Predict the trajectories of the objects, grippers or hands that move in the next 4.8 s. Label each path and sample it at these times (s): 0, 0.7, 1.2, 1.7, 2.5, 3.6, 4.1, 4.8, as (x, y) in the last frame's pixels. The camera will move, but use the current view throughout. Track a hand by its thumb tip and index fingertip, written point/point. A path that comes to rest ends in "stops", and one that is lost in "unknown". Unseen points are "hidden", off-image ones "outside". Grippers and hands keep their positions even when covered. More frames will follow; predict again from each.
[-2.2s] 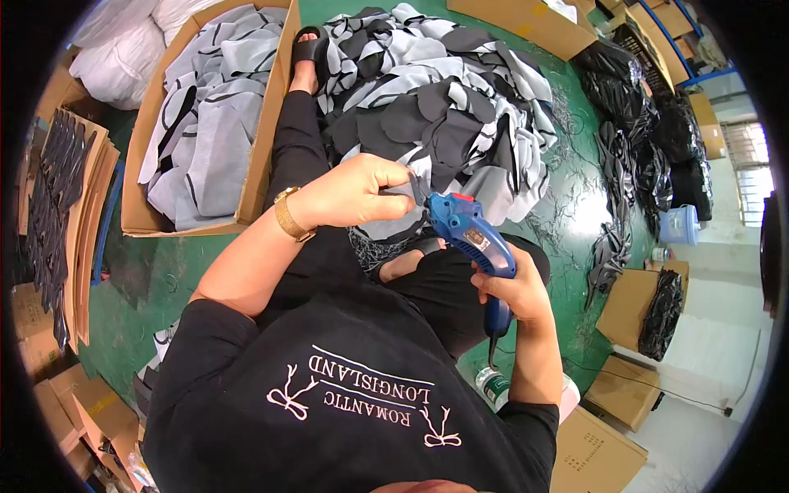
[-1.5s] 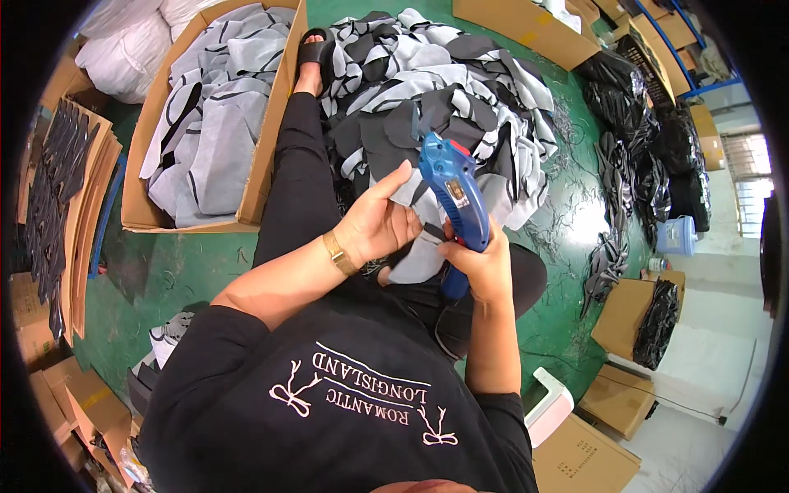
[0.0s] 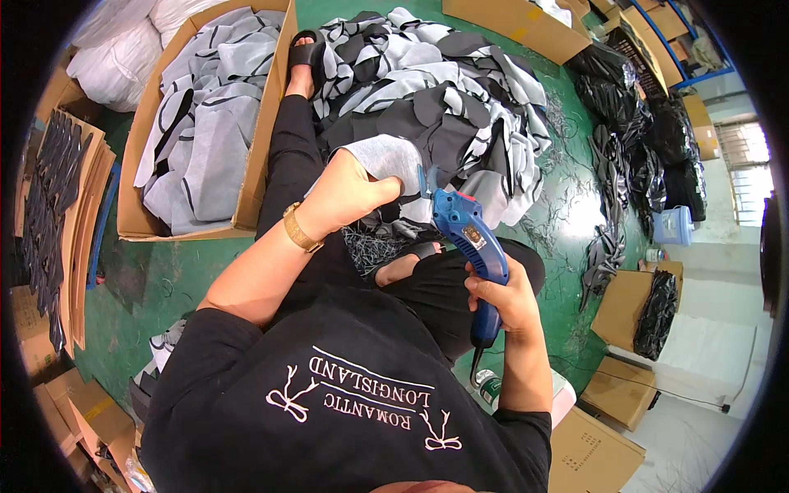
blue electric scissors: (473, 240) (485, 183) (449, 171) (471, 267) (468, 237) (461, 246) (460, 241) (464, 237)
gray fabric piece with black seam: (390, 166) (411, 195) (406, 204) (402, 158) (411, 165) (394, 166) (395, 170) (404, 193)
left hand: (396, 179)/(414, 169) (401, 208)/(422, 191) (423, 186)/(430, 178) (415, 175)/(420, 164) (421, 200)/(433, 182) (400, 170)/(403, 158) (401, 174)/(406, 163) (407, 196)/(415, 179)
right hand: (469, 285)/(470, 265) (466, 223)/(469, 211) (435, 218)/(444, 199) (468, 301)/(461, 291) (463, 279)/(453, 269) (457, 287)/(461, 267) (455, 278)/(458, 258) (462, 280)/(463, 260)

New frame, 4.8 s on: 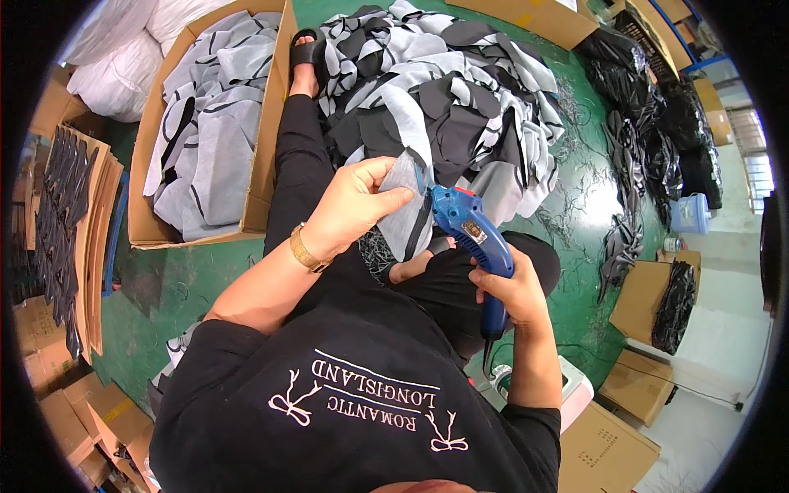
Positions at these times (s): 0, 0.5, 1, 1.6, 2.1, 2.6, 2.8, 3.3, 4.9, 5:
blue electric scissors: (475, 234) (477, 233) (505, 215) (465, 243) (471, 241) (514, 208) (523, 197) (524, 175) (545, 186) (545, 186)
gray fabric piece with black seam: (408, 191) (403, 208) (396, 200) (395, 197) (399, 208) (391, 183) (309, 137) (189, 154) stops
bunch of dark gray fabric pieces: (432, 126) (432, 126) (432, 126) (432, 126) (432, 126) (432, 126) (432, 126) (432, 126) (340, 72) (342, 73)
left hand: (412, 194)/(419, 176) (402, 215)/(417, 198) (395, 196)/(410, 177) (399, 175)/(409, 174) (402, 184)/(404, 190) (373, 159)/(378, 166) (239, 117)/(243, 113) (264, 124)/(264, 118) (334, 102)/(327, 88) (339, 103)/(332, 86)
right hand: (473, 279)/(474, 257) (475, 276)/(475, 254) (491, 254)/(489, 240) (467, 283)/(468, 262) (472, 282)/(472, 260) (498, 248)/(496, 234) (508, 236)/(505, 224) (515, 202)/(507, 195) (535, 211)/(525, 203) (534, 211)/(524, 202)

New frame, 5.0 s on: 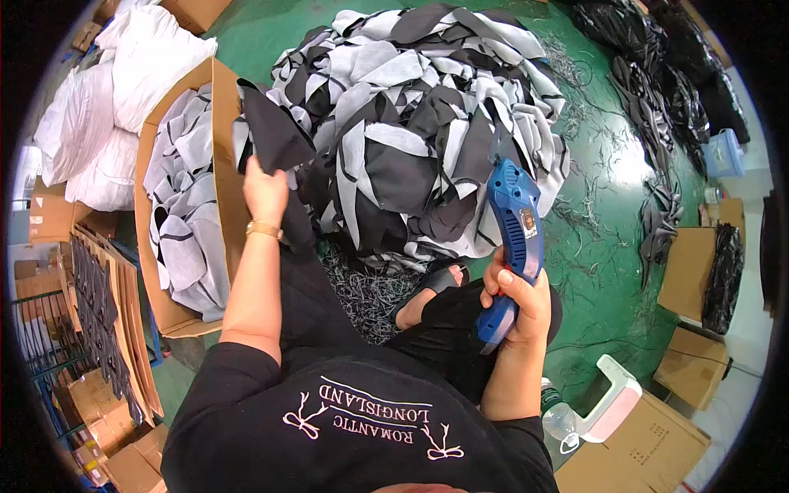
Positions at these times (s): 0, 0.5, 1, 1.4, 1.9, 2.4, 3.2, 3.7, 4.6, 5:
blue electric scissors: (521, 228) (570, 235) (578, 240) (569, 234) (544, 229) (526, 222) (514, 222) (467, 239) (354, 264) (407, 283)
gray fabric piece with black seam: hidden hidden hidden hidden (355, 186) (355, 190) (360, 188) (301, 217) (336, 321) (312, 274)
bunch of dark gray fabric pieces: (276, 138) (348, 157) (348, 157) hidden hidden hidden hidden hidden hidden hidden
bunch of black and gray fabric pieces: (401, 173) (401, 173) (476, 142) (358, 161) (243, 246) stops
left hand: (284, 172)/(272, 156) (459, 202)/(424, 175) (448, 166)/(440, 155) (302, 192)/(287, 186) (360, 218)/(342, 182) (366, 232)/(360, 220) (378, 203)/(372, 202) (256, 193)/(260, 193) (317, 331)/(325, 296) (300, 279)/(312, 263)
right hand: (503, 274)/(498, 252) (550, 271)/(540, 257) (556, 274)/(546, 259) (550, 278)/(541, 256) (522, 266)/(520, 249) (509, 252)/(511, 240) (496, 253)/(498, 243) (454, 277)/(460, 259) (359, 320)/(375, 280) (403, 331)/(414, 306)

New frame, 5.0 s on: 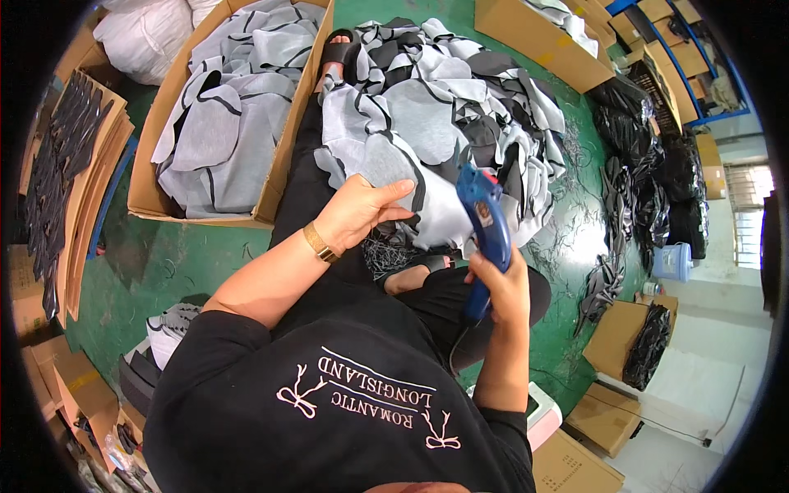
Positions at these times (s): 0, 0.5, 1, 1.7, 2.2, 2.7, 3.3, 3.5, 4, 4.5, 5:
blue electric scissors: (487, 222) (458, 255) (464, 254) (469, 253) (464, 200) (469, 266) (471, 267) (471, 266) (497, 232) (466, 200) (491, 256)
gray fabric piece with black seam: (409, 187) (393, 168) (389, 166) (401, 184) (422, 201) (402, 176) (411, 180) (412, 181) (432, 220) (431, 231) (432, 197)
left hand: (409, 184)/(413, 179) (417, 181)/(418, 176) (421, 191)/(425, 187) (418, 220)/(425, 195) (438, 220)/(440, 211) (421, 186)/(420, 170) (432, 199)/(431, 183) (433, 205)/(432, 187) (437, 230)/(443, 208) (453, 219)/(459, 203) (446, 177)/(456, 168)
right hand: (472, 257)/(478, 244) (449, 289)/(458, 275) (454, 289)/(461, 275) (459, 291)/(464, 273) (445, 241)/(465, 228) (461, 303)/(467, 286) (462, 305)/(470, 284) (464, 304)/(470, 283) (477, 269)/(484, 254) (444, 244)/(463, 224) (482, 292)/(475, 279)

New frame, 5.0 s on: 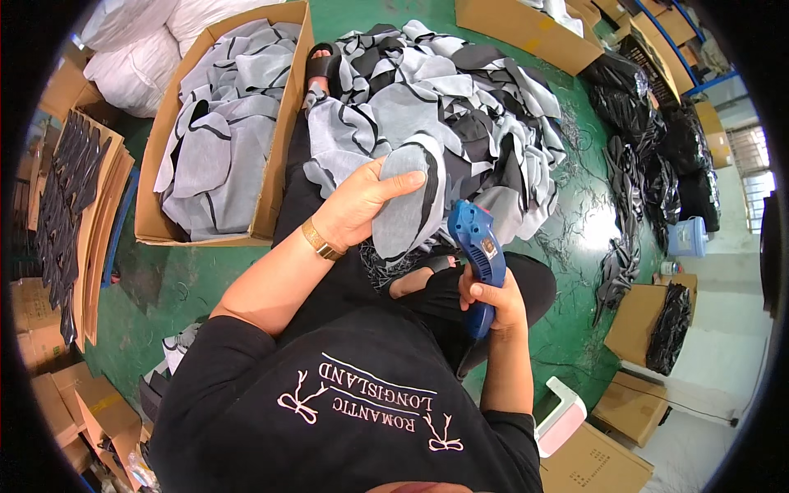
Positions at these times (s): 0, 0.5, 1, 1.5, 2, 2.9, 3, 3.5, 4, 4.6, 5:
blue electric scissors: (481, 250) (475, 266) (474, 264) (471, 248) (481, 240) (474, 250) (477, 252) (476, 256) (457, 194) (485, 212) (472, 256)
gray fabric piece with black seam: (409, 197) (412, 215) (415, 221) (410, 212) (407, 198) (400, 205) (400, 203) (388, 220) (418, 236) (413, 206) (392, 169)
left hand: (418, 175)/(430, 165) (419, 179)/(427, 160) (429, 190)/(435, 172) (429, 200)/(438, 169) (406, 170)/(414, 165) (410, 193)/(400, 187) (406, 198)/(393, 192) (391, 223)/(398, 211) (422, 237)/(430, 224) (412, 170)/(425, 168) (417, 176)/(418, 162)
right hand: (473, 289)/(468, 275) (470, 304)/(467, 292) (468, 305)/(464, 291) (470, 292)/(461, 280) (469, 279)/(475, 263) (472, 291)/(476, 271) (474, 293)/(477, 273) (475, 294)/(476, 266) (442, 238)/(457, 220) (469, 261)/(475, 237) (462, 296)/(467, 277)

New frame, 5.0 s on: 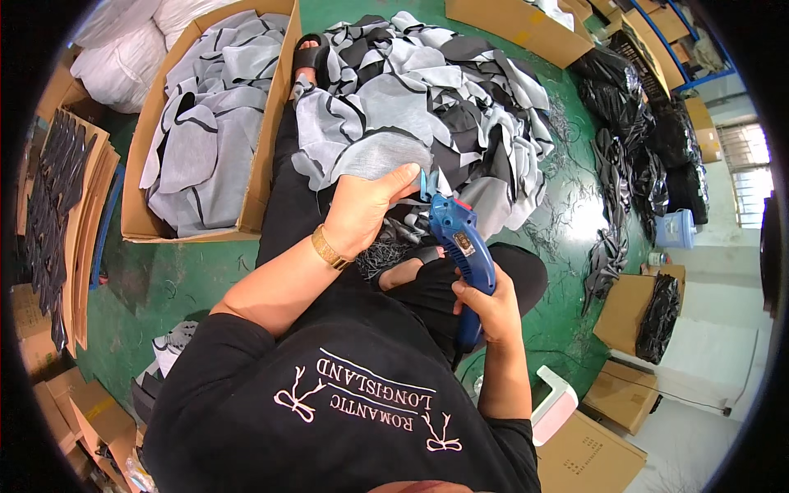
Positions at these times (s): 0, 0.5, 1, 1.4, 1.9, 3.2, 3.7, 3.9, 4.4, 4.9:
blue electric scissors: (465, 246) (470, 244) (475, 250) (472, 236) (447, 171) (464, 261) (491, 201) (456, 177) (469, 253) (461, 250)
gray fabric piece with black seam: (385, 160) (386, 163) (392, 175) (389, 182) (409, 205) (408, 186) (420, 206) (419, 233) (398, 197) (391, 183)
left hand: (410, 167)/(410, 153) (410, 175)/(412, 161) (401, 193)/(414, 174) (396, 209)/(414, 187) (427, 233)/(442, 203) (417, 196)/(427, 180) (428, 217)/(442, 203) (431, 214)/(443, 211) (396, 177)/(404, 168) (400, 190)/(402, 177)
right hand: (456, 287)/(460, 268) (458, 287)/(460, 269) (470, 293)/(471, 274) (467, 281)/(469, 261) (432, 219)/(451, 200) (458, 304)/(451, 290) (474, 247)/(472, 231) (441, 225)/(458, 204) (466, 290)/(472, 271) (457, 286)/(460, 266)

